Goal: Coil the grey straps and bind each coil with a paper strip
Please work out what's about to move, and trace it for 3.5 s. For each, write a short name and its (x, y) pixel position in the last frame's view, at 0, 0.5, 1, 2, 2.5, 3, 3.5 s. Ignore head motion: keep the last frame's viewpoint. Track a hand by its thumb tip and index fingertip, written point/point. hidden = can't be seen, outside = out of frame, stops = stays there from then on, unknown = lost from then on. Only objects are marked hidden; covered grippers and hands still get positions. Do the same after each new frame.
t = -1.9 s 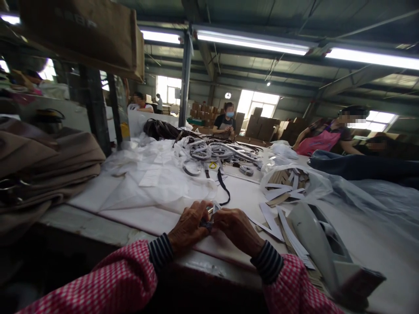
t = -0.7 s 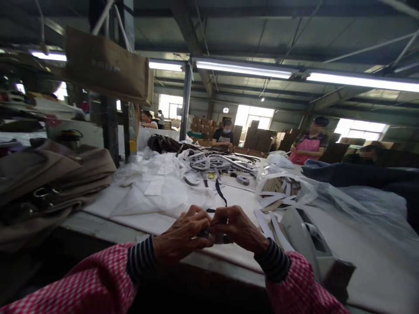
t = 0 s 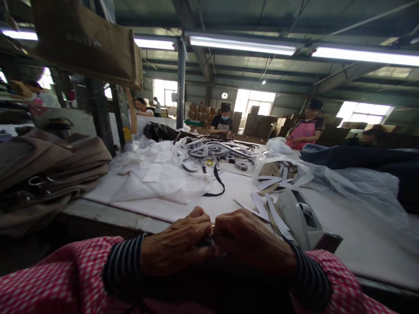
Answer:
grey strap with metal clasp: (212, 240) (208, 223) (218, 220) (208, 202) (212, 195) (230, 211) (218, 212)
white paper strip: hidden (208, 219) (213, 213) (207, 206) (209, 197) (233, 212) (220, 214)
left hand: (215, 250)/(214, 250) (212, 224)/(207, 227) (219, 215)/(216, 222) (206, 210)/(208, 210) (209, 200)/(208, 199) (235, 215)/(233, 219) (224, 218)/(224, 222)
right hand: (221, 238)/(223, 246) (223, 234)/(211, 230) (223, 232)/(214, 202) (328, 222)/(334, 233) (342, 242)/(342, 254) (282, 245)/(282, 260) (226, 215)/(230, 229)

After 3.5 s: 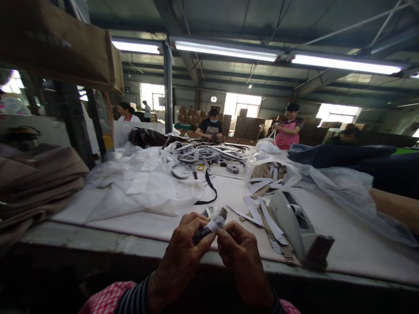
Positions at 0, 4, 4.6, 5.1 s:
grey strap with metal clasp: hidden (178, 223) (201, 294) outside
left hand: (216, 231)/(216, 236) (169, 290)/(174, 288) (174, 259)/(190, 244) unknown

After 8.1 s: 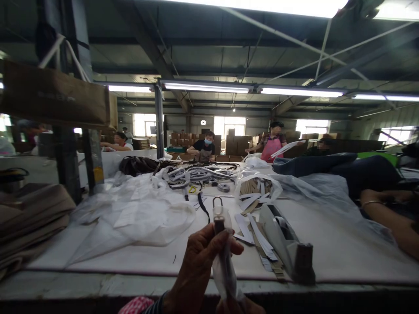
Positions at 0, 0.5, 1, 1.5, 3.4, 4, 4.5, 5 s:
grey strap with metal clasp: (223, 257) (216, 253) (240, 259) (242, 273) outside (213, 294) (206, 249) (208, 286)
left hand: (230, 228)/(233, 238) (216, 225)/(225, 235) (251, 265)/(259, 277) (236, 273)/(246, 301) outside (220, 270)/outside (209, 230)/(216, 236) outside/(201, 305)

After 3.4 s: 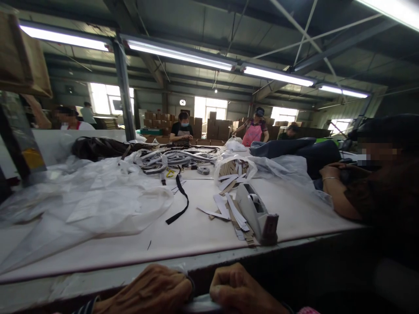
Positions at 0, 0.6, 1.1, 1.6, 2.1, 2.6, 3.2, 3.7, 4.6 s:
grey strap with metal clasp: (198, 301) (189, 276) (182, 234) (184, 268) (187, 252) (184, 244) (190, 237) (191, 225) (169, 276)
left hand: outside/(185, 305) (196, 253)/(186, 302) (184, 215)/(192, 220) (189, 298)/(177, 285) (190, 218)/(197, 246) (192, 254)/(184, 262) (191, 208)/(197, 232) (197, 236)/(196, 237) (168, 264)/(168, 290)
right hand: (212, 299)/(218, 306) (201, 267)/(195, 253) (182, 282)/(169, 298) (216, 266)/(212, 245) (188, 270)/(183, 258) (206, 280)/(204, 248) (194, 251)/(190, 239) unknown

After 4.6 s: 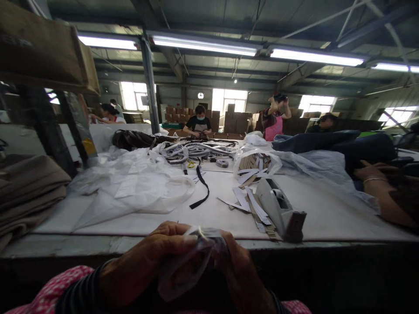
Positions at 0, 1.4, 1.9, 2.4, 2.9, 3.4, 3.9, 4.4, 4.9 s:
grey strap with metal clasp: (200, 249) (203, 213) (210, 211) (209, 213) (207, 217) (184, 209) (186, 205) (198, 210) (198, 207)
white paper strip: hidden hidden hidden hidden (225, 201) (222, 195) (204, 209) (205, 214) (208, 223)
left hand: (201, 237)/(201, 258) (200, 232)/(204, 222) (206, 225)/(213, 226) (206, 228)/(209, 224) (202, 224)/(200, 224) (181, 199)/(184, 208) (182, 199)/(191, 201) (196, 207)/(202, 210) (201, 202)/(202, 211)
right hand: (216, 249)/(208, 238) (200, 230)/(198, 239) (213, 226)/(210, 221) (210, 231)/(209, 222) (229, 204)/(229, 204) (221, 202)/(224, 199) (209, 212)/(214, 225) (199, 214)/(204, 226) (214, 228)/(205, 226)

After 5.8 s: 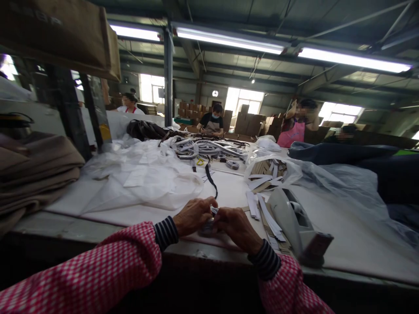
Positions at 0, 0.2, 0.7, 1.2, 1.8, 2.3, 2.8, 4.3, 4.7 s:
grey strap with metal clasp: (209, 222) (208, 222) (209, 219) (212, 220) (210, 220) (211, 215) (215, 215) stops
white paper strip: (213, 212) (213, 213) (209, 212) (210, 216) (210, 217) (211, 219) stops
right hand: (217, 223)/(214, 227) (215, 226)/(213, 216) (212, 224)/(213, 220) (214, 220)/(211, 220) (215, 219)/(213, 221) (215, 221)/(211, 223) (220, 232)/(214, 227) (322, 225)/(324, 236) (326, 225)/(329, 233)

